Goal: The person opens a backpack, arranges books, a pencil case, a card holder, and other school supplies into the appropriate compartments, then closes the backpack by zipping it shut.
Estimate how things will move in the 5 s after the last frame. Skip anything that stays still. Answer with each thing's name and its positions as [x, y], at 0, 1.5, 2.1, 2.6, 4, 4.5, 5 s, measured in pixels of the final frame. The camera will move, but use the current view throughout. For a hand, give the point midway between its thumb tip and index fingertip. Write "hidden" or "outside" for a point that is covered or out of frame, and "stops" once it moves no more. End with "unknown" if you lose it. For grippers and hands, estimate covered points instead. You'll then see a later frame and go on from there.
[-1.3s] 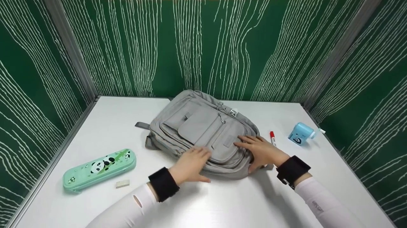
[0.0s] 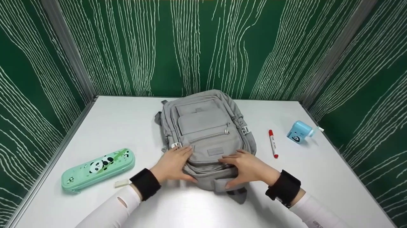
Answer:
left hand: [202, 163] [205, 157] [214, 154] stops
right hand: [231, 172] [246, 139] [253, 132] [256, 133] [262, 146] [264, 156] [264, 164]

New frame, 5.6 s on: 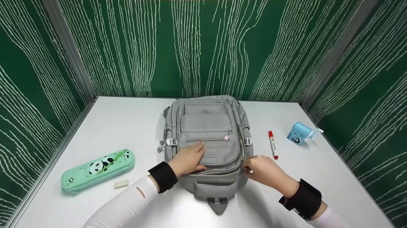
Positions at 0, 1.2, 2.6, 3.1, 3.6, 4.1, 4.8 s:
gray backpack: [207, 143] [208, 143] [208, 139] [208, 138] [209, 138] [208, 136] [204, 133]
left hand: [214, 156] [208, 155] [219, 151] [212, 154] [215, 155] [224, 152] [232, 149]
right hand: [257, 170] [249, 176] [248, 169] [248, 169] [250, 169] [253, 165] [253, 163]

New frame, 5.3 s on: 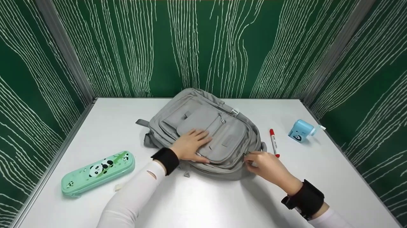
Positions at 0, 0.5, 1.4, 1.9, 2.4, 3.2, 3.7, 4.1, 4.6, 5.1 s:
left hand: [219, 148] [214, 148] [224, 143] [227, 144] [204, 146] [203, 150] [205, 150] [213, 150] stops
right hand: [255, 162] [256, 163] [258, 163] [258, 164] [260, 164] [257, 161] [256, 162] [255, 163] [247, 159] [247, 155]

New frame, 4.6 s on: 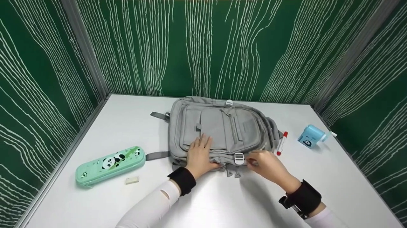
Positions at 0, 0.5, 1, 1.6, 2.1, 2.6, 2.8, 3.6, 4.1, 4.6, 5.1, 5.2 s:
gray backpack: [221, 134] [221, 133] [221, 134] [223, 136] [225, 136] [224, 137] [224, 136] [223, 136] [219, 134] [219, 137] [215, 138] [215, 138]
left hand: [224, 150] [223, 151] [208, 149] [218, 154] [217, 155] [215, 156] [215, 156] [213, 155] [193, 147] [184, 135] [199, 146] [211, 155]
right hand: [256, 161] [256, 157] [257, 151] [247, 149] [240, 152] [235, 156] [236, 158] [259, 152] [246, 161] [232, 174] [245, 161] [250, 157]

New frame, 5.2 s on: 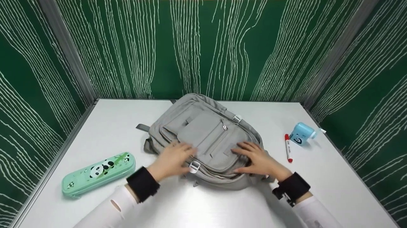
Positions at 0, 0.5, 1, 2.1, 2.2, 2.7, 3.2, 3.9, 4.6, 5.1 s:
gray backpack: [205, 141] [205, 140] [211, 142] [217, 144] stops
mint green panda pencil case: [99, 174] [99, 174] [99, 174] [99, 174] [99, 174] [99, 174] [99, 174] [99, 174] [101, 174] [115, 169]
left hand: [202, 158] [226, 167] [213, 165] [199, 157] [198, 158] [199, 159] [193, 153] [130, 163] [96, 180] [108, 173]
right hand: [241, 158] [247, 154] [241, 162] [234, 164] [234, 163] [236, 160] [237, 139] [240, 121] stops

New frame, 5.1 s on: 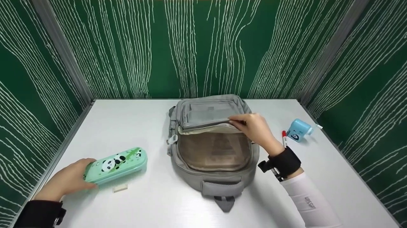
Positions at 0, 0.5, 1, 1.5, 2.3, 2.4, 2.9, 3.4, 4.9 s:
mint green panda pencil case: [113, 168] [156, 156] [187, 149] [197, 139] [205, 134] [205, 134] [202, 137] hidden hidden
left hand: [106, 173] [148, 159] [183, 148] [200, 141] [204, 139] [204, 139] [195, 134] [190, 128] [208, 132]
right hand: [237, 119] [237, 119] [237, 119] [238, 118] [240, 117] [240, 117] [240, 119] [240, 131] [299, 125]

